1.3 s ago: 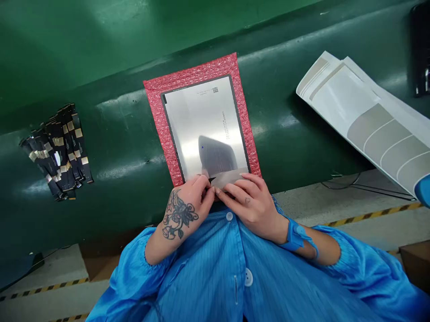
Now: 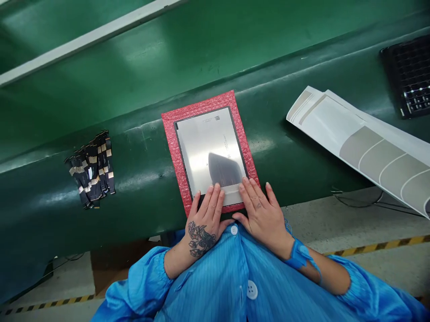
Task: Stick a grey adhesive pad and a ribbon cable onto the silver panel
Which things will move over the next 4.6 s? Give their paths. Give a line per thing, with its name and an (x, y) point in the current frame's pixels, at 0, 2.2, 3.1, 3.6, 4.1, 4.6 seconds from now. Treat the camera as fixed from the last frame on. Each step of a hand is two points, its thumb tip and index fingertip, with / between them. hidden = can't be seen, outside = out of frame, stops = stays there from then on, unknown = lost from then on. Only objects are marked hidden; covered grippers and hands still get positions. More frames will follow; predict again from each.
grey adhesive pad: (231, 194) (214, 195) stops
black ribbon cable: hidden (74, 187) (226, 157) (217, 160) stops
left hand: (232, 217)/(224, 190) (83, 193)/(88, 203) (204, 204)/(207, 192) (204, 207)/(209, 201) stops
right hand: (232, 213)/(235, 185) (246, 185)/(234, 173) (212, 175)/(217, 180) (207, 186)/(214, 193) stops

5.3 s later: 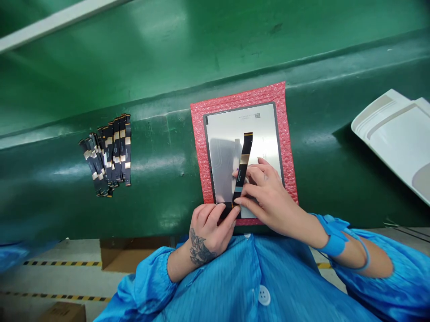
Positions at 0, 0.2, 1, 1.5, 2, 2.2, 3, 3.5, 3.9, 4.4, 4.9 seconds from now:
silver panel on red bubble wrap: (243, 157) (243, 157) (239, 170) (191, 28) outside stops
grey adhesive pad: (249, 211) (249, 211) (256, 213) (144, 45) (152, 3) (152, 3) hidden hidden hidden hidden hidden
black ribbon cable: (243, 166) (238, 169) (230, 177) (175, 12) (169, 10) (169, 10) (169, 10) (169, 10) hidden hidden hidden
left hand: (230, 219)/(237, 209) (230, 219)/(237, 208) (221, 188)/(215, 179) outside (298, 8)/outside (385, 146)/(393, 138) outside outside outside outside outside
right hand: (237, 196)/(239, 198) (253, 178)/(262, 152) (273, 213)/(267, 189) (263, 207)/(263, 185) (289, 199)/(286, 183) outside/(417, 185) outside outside outside outside outside

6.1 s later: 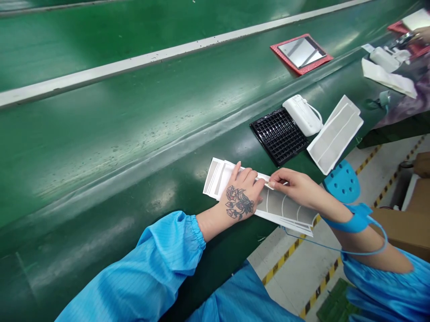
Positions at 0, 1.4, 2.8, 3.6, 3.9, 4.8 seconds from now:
grey adhesive pad: (263, 198) (269, 222) hidden (114, 146) (110, 154) (126, 145)
left hand: (261, 196)/(261, 184) (246, 180)/(254, 176) unknown
right hand: (267, 182)/(271, 187) (282, 248)/(271, 253) (108, 160)/(114, 158) (110, 162)/(114, 153) (109, 169)/(109, 158) (110, 159)/(131, 142)

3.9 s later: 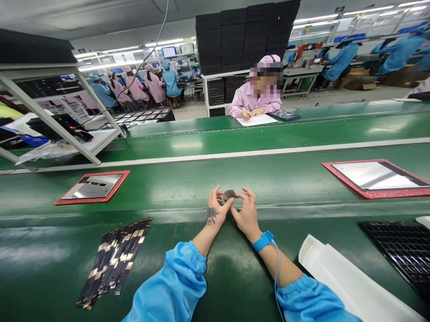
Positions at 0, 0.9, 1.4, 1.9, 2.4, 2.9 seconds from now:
grey adhesive pad: (229, 194) (238, 193) (238, 194) (233, 194) (239, 192) (240, 191)
left hand: (232, 199)/(220, 187) (234, 202)/(221, 186) (233, 202)/(218, 184) (225, 200)/(219, 186) stops
right hand: (232, 203)/(235, 197) (234, 197)/(247, 193) (238, 196)/(247, 194) (244, 194)/(244, 197) (242, 195)/(245, 196) (239, 195)/(246, 194)

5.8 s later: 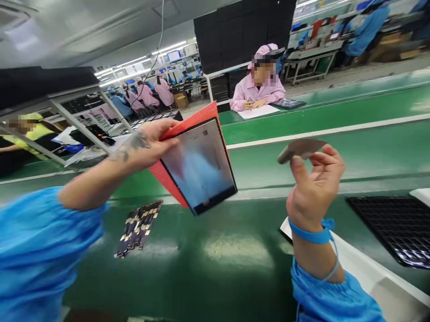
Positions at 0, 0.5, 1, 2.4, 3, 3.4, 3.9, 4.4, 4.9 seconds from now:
silver panel on red bubble wrap: (196, 163) (231, 252) (227, 235) stops
grey adhesive pad: (302, 148) (276, 165) (243, 218) (228, 256) (242, 277) (243, 278) (243, 280) stops
left hand: (185, 139)/(185, 132) (216, 203)/(221, 199) (231, 233)/(224, 229) (218, 258)/(213, 259) (225, 274)/(222, 283) (226, 276)/(221, 286) stops
right hand: (292, 158)/(310, 157) (266, 172)/(285, 169) (241, 227)/(254, 221) (248, 256)/(253, 267) (259, 279)/(261, 290) (260, 281)/(262, 291) (262, 283)/(263, 292) (262, 284)/(263, 293) (262, 288)/(263, 293)

